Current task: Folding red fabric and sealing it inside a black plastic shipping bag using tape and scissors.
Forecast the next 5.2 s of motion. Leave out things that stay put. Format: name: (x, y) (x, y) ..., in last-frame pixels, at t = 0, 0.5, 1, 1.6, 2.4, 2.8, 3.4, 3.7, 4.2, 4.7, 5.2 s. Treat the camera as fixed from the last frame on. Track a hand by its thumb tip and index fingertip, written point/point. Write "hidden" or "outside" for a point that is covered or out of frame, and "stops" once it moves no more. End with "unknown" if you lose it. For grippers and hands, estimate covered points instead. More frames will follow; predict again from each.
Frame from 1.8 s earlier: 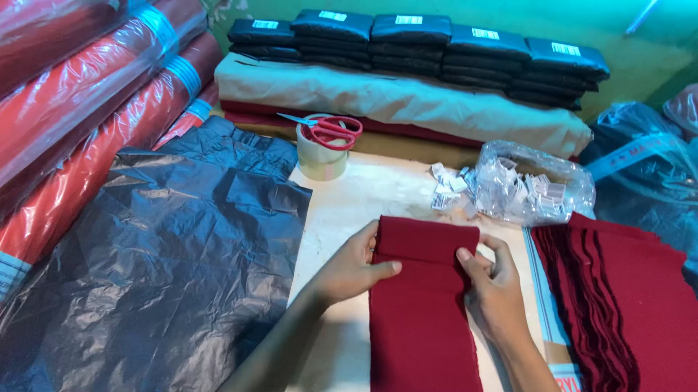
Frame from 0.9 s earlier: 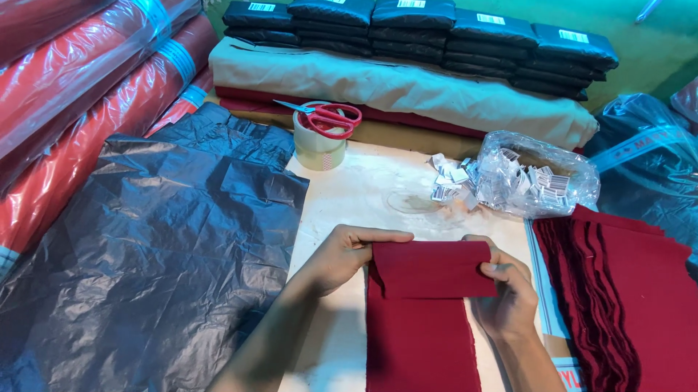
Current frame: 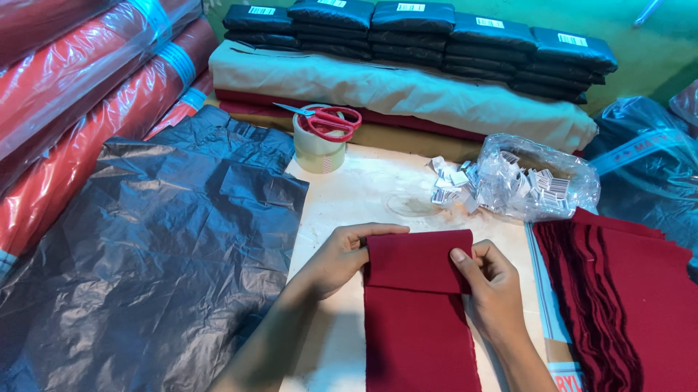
red fabric strip: (419, 309) (418, 308) (419, 303) (420, 305) (425, 297) (429, 309) (425, 313) (426, 315) (426, 315) (430, 313) (432, 297)
left hand: (392, 246)/(409, 230) (385, 238)/(402, 223) (384, 236)/(402, 219) (407, 242)/(411, 241) (410, 256)/(414, 233) (407, 268)/(414, 251) (383, 262)/(410, 255) (396, 252)/(413, 256) (406, 265)/(416, 254) (412, 259)/(414, 251) (412, 268)/(412, 240)
right hand: (457, 252)/(470, 272) (451, 249)/(457, 234) (456, 242)/(461, 219) (462, 246)/(454, 245) (448, 265)/(440, 239) (463, 274)/(448, 257) (475, 284)/(451, 270) (451, 271)/(459, 270) (462, 261)/(444, 247) (463, 260)/(461, 240) (466, 262)/(457, 246)

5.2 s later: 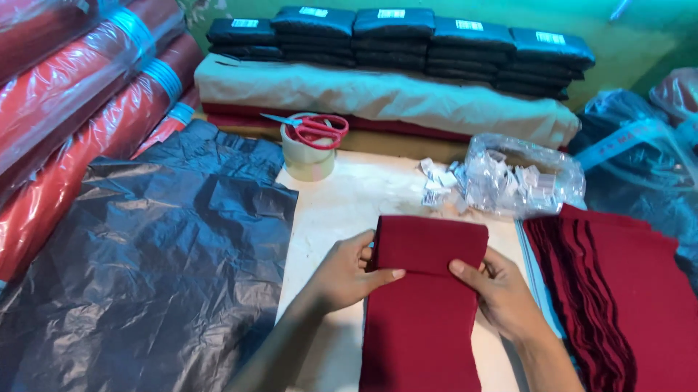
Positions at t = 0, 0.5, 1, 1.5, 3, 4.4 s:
red fabric strip: (423, 301) (423, 301) (419, 302) (416, 301) (412, 274) (416, 271)
left hand: (402, 272)/(401, 245) (397, 266)/(404, 239) (376, 255)/(397, 244) (391, 254)/(391, 245) (390, 265)/(393, 237) (416, 263)/(419, 255)
right hand: (455, 265)/(447, 249) (458, 272)/(450, 257) (466, 273)/(451, 256) (450, 265)/(439, 255) (443, 280)/(436, 247) (453, 260)/(447, 225)

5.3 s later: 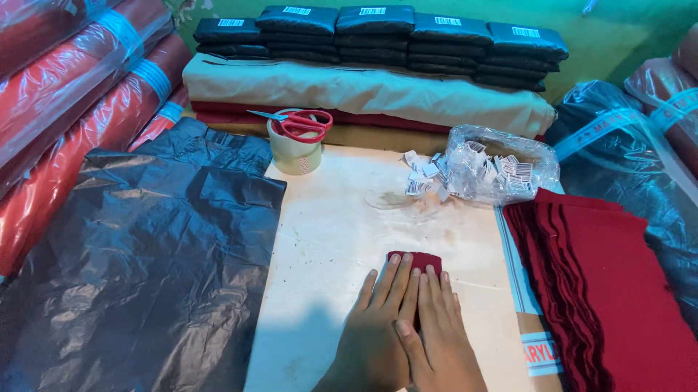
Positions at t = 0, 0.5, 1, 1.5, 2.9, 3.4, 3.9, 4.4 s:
red fabric strip: (414, 285) (413, 289) (415, 296) (418, 303) (474, 270) (480, 272) (518, 268) (432, 281)
black plastic bag: (140, 272) (140, 272) (140, 272) (140, 272) (223, 300) (309, 297) (354, 301) (340, 317)
left hand: (422, 314)/(421, 270) (425, 334)/(427, 287) (411, 325)/(403, 278) (403, 311)/(392, 289) (365, 372)/(349, 329) (386, 375)/(360, 320) (380, 373)/(369, 340) (357, 380)/(367, 330)
right hand: (403, 320)/(421, 272) (419, 339)/(426, 283) (400, 346)/(414, 291) (432, 352)/(435, 310) (490, 290)/(501, 255) (497, 291)/(500, 262) (537, 297)/(543, 266) (475, 300)/(447, 277)

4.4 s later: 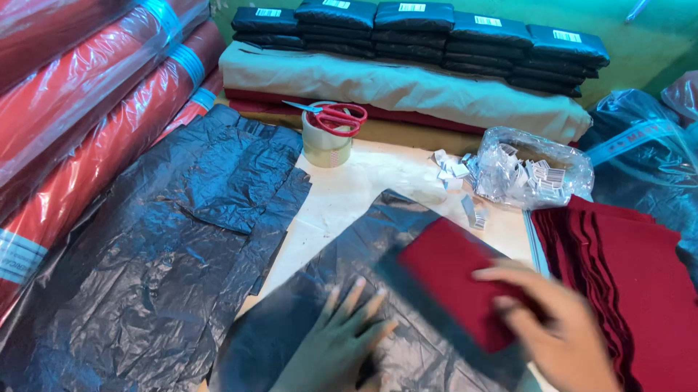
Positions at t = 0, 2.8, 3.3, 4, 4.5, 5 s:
black plastic bag: (376, 310) (433, 283) (439, 282) (442, 271) (441, 282) (435, 312)
left hand: (381, 373)/(394, 325) (318, 228)/(348, 197) (371, 220)/(371, 210) (448, 329)/(452, 290) (449, 354)/(444, 313) (388, 320)/(381, 306)
right hand: (507, 303)/(479, 278) (513, 385)/(504, 361) (505, 362)/(515, 343) (535, 317)/(543, 293) (547, 293)/(559, 271) (551, 305)/(553, 272)

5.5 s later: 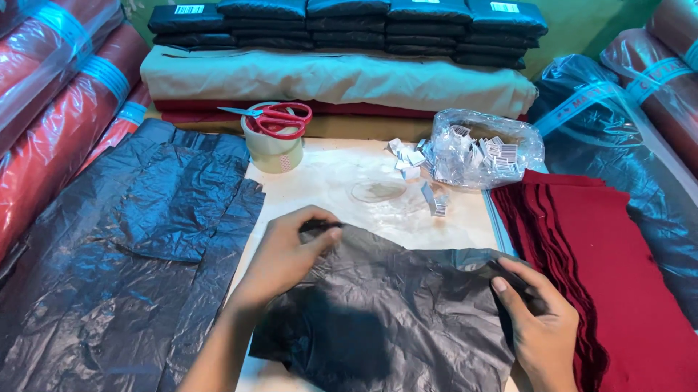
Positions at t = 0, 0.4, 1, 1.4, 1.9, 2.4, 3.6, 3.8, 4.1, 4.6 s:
black plastic bag: (387, 316) (387, 316) (392, 309) (390, 308) (389, 300) (380, 298) (390, 286) (386, 287) (387, 289) (395, 297)
left hand: (337, 234)/(340, 225) (335, 224)/(336, 222) (291, 203)/(312, 200) (334, 211)/(339, 203) (331, 215)/(334, 202) (329, 219)/(327, 212) (406, 288)/(406, 253) (401, 326)/(404, 286) (400, 350)/(402, 307) (382, 381)/(384, 315)
right hand: (499, 281)/(503, 262) (502, 281)/(502, 264) (519, 284)/(510, 270) (509, 279)/(504, 267) (520, 278)/(511, 267) (467, 294)/(466, 279) (457, 299)/(462, 268) (420, 342)/(418, 304) (414, 354)/(414, 313) (403, 373)/(412, 316)

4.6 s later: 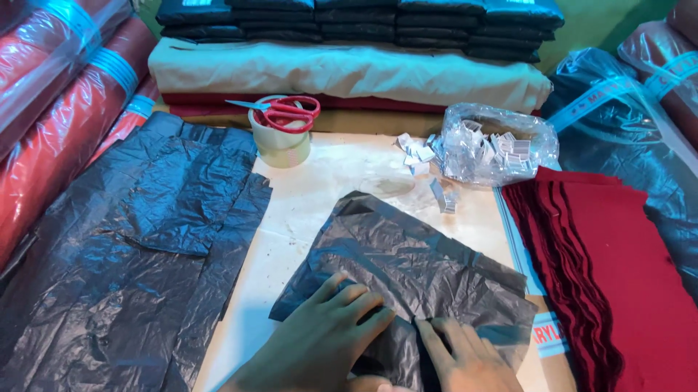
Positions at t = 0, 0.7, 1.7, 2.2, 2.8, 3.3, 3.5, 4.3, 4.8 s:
left hand: (390, 381)/(393, 314) outside/(377, 309) (379, 316)/(355, 311) (412, 350)/(399, 331) (389, 378)/(390, 322) (377, 389)/(384, 327) (367, 390)/(383, 332) (347, 333)/(365, 325) (370, 309)/(371, 283)
right hand: (410, 374)/(421, 316) (421, 365)/(415, 332) (417, 350)/(421, 328) (417, 345)/(430, 320) (410, 367)/(411, 329) (414, 366)/(412, 329) (422, 371)/(416, 335) (437, 366)/(420, 333) (447, 330)/(430, 299)

